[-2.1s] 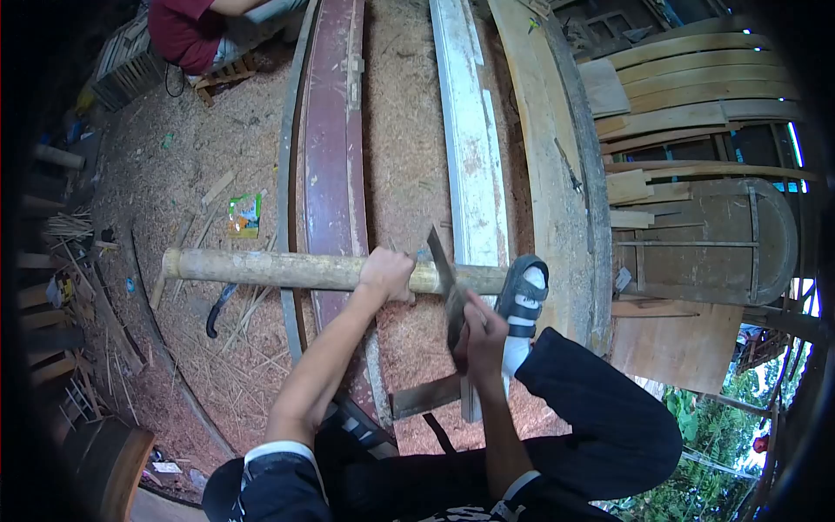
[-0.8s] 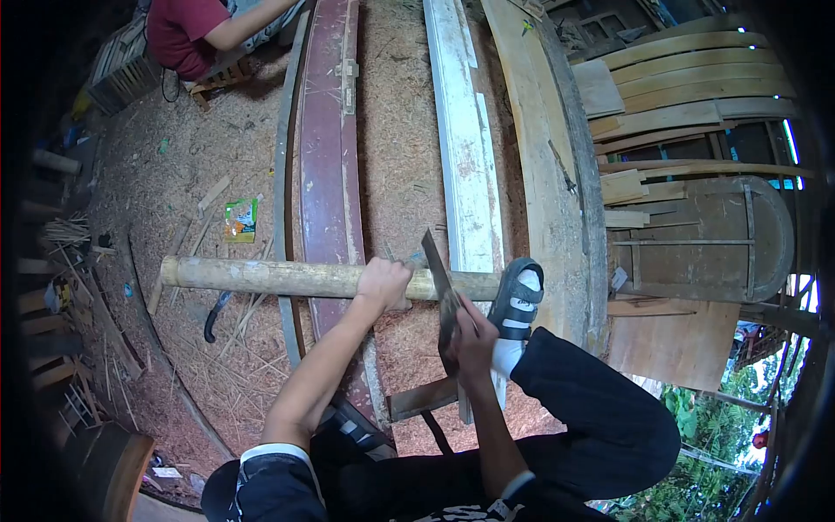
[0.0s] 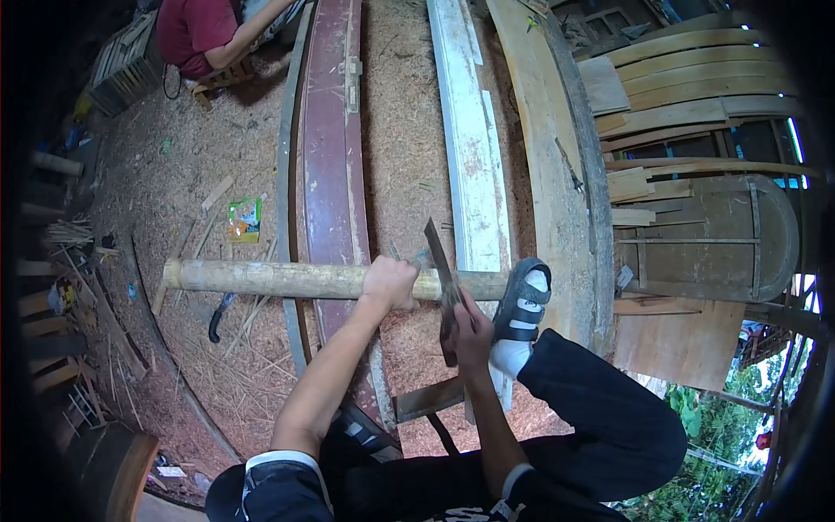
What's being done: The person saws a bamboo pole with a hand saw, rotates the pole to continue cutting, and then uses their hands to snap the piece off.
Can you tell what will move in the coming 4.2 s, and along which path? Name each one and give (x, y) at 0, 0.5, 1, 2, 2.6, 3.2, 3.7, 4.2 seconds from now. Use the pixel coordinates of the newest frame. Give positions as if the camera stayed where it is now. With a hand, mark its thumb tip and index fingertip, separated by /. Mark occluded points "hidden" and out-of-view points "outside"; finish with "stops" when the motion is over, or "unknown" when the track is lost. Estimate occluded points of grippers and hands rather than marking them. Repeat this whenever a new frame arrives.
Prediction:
hand saw: (446, 290) (452, 307) (444, 281) (444, 283) (452, 308) (447, 291) (451, 302) (452, 294)
right hand: (456, 301)/(460, 284) (465, 324)/(465, 305) (460, 293)/(459, 276) (460, 299)/(462, 284) (467, 325)/(465, 308) (460, 306)/(461, 289) (470, 316)/(467, 298) (466, 306)/(466, 286)

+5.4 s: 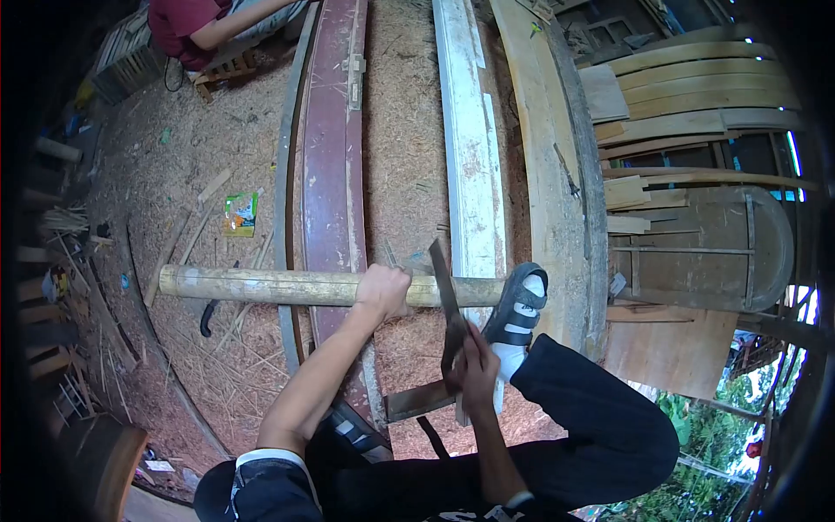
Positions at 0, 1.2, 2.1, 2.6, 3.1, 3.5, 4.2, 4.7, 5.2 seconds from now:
hand saw: (451, 313) (442, 281) (449, 317) (443, 282) (455, 320) (457, 330) (460, 332) (444, 284) (454, 309)
right hand: (466, 332)/(465, 314) (454, 293)/(456, 276) (461, 333)/(463, 314) (451, 296)/(456, 281) (468, 338)/(465, 320) (473, 343)/(474, 326) (476, 358)/(475, 338) (458, 298)/(456, 285) (468, 326)/(466, 309)

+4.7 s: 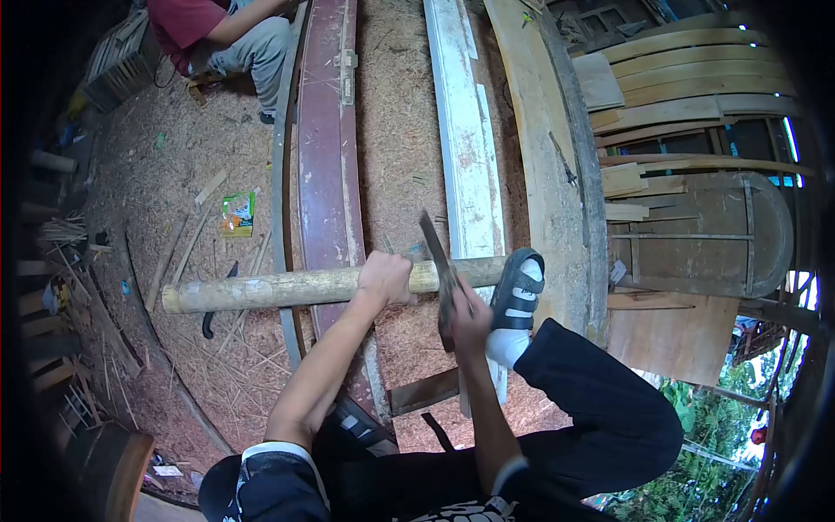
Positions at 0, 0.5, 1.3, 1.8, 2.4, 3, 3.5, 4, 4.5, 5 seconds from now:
bamboo pole: (346, 284) (345, 287) (345, 285) (346, 281) (361, 284) (381, 289) (371, 291) (383, 298) (367, 297) (367, 301)
hand saw: (444, 275) (454, 300) (462, 314) (458, 310) (528, 217) (481, 192) (482, 197) (483, 205) stops
left hand: (414, 299)/(397, 271) (410, 292)/(399, 260) (412, 297)/(399, 273) (415, 294)/(397, 268) (417, 295)/(407, 260) (410, 298)/(407, 267) (409, 297)/(409, 269) (397, 309)/(405, 273) (395, 308)/(404, 274) (407, 312)/(409, 279)
right hand: (457, 289)/(455, 276) (468, 317)/(466, 300) (485, 341)/(478, 323) (476, 330)/(475, 310) (530, 228)/(541, 205) (460, 242)/(467, 204) (474, 238)/(484, 210) (457, 312)/(456, 273) (451, 306)/(451, 272) (452, 307)/(447, 274)

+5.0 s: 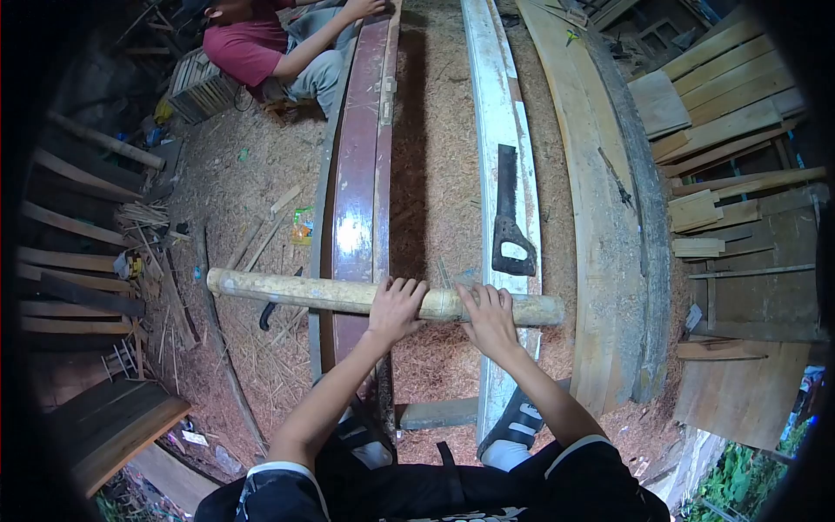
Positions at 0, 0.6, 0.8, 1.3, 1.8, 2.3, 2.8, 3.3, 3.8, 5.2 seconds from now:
bamboo pole: (378, 299) (378, 305) (378, 309) (377, 317) (377, 309) (377, 310) (381, 305) (375, 294) (362, 295) (363, 286)
hand saw: (508, 214) (508, 214) (508, 214) (508, 214) (508, 214) (508, 214) (504, 218) (457, 282) (430, 319) (425, 304)
left hand: (421, 318)/(422, 283) (413, 324)/(416, 284) (411, 330)/(413, 291) (405, 321)/(412, 298) (413, 327)/(411, 295) (413, 328)/(411, 297) (410, 322)/(410, 286) (416, 318)/(405, 284) (419, 315)/(410, 283) (420, 311)/(410, 279)
right hand: (468, 320)/(461, 282) (446, 322)/(455, 286) (444, 326)/(454, 291) (442, 337)/(449, 301) (443, 320)/(450, 291) (442, 321)/(449, 292) (491, 255)/(507, 243) (461, 307)/(452, 312) (445, 347)/(440, 354) (443, 332)/(450, 315)

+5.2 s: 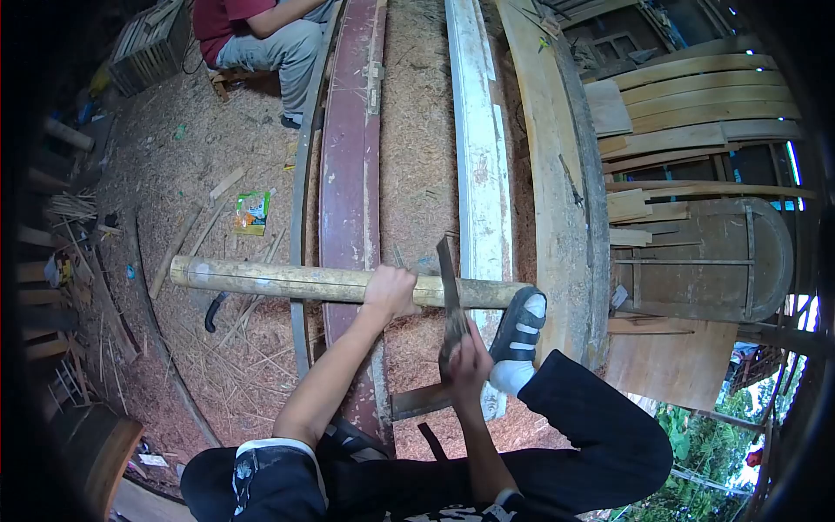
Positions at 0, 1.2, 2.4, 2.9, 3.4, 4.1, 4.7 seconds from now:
hand saw: (451, 307) (452, 305) (462, 321) (452, 290) (451, 287) (453, 289) (461, 337)
right hand: (467, 330)/(465, 313) (470, 328)/(467, 312) (479, 343)/(475, 327) (469, 299)/(465, 287) (469, 300)/(465, 287) (466, 297)/(464, 282) (477, 353)/(475, 334)

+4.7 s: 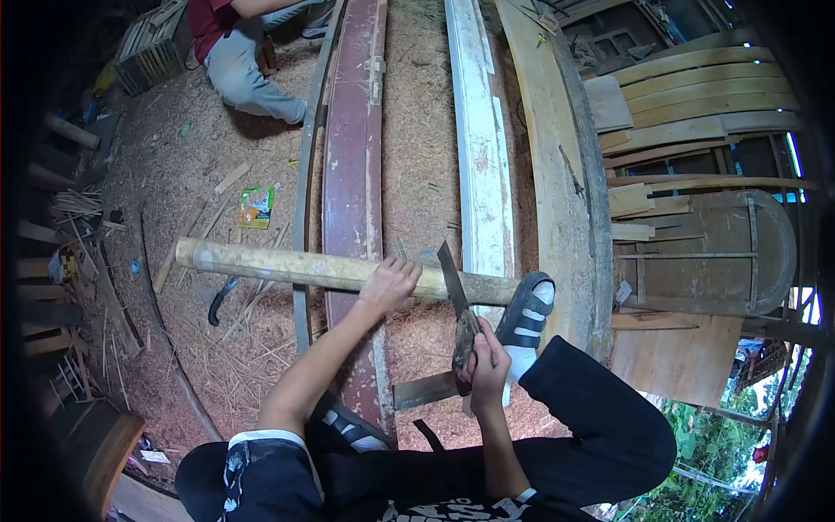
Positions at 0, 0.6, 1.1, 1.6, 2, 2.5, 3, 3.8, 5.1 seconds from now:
bamboo pole: (359, 274) (358, 262) (357, 256) stops
hand saw: (462, 313) (456, 306) (455, 276) (450, 265) (453, 289) (461, 299) (452, 284) (451, 273) (450, 283)
left hand: (412, 292)/(413, 263) (401, 286)/(400, 255) (401, 273)/(402, 249) (405, 276)/(402, 248) (406, 277)/(403, 250) (409, 278)/(405, 252) (408, 273)/(406, 249) (410, 277)/(405, 249) (410, 270)/(410, 245)
right hand: (478, 332)/(476, 315) (469, 334)/(468, 315) (474, 288)/(469, 274) (465, 277)/(464, 265) (466, 311)/(470, 293) (477, 314)/(474, 302) (462, 304)/(467, 288) (458, 294)/(459, 280) (454, 307)/(461, 289)

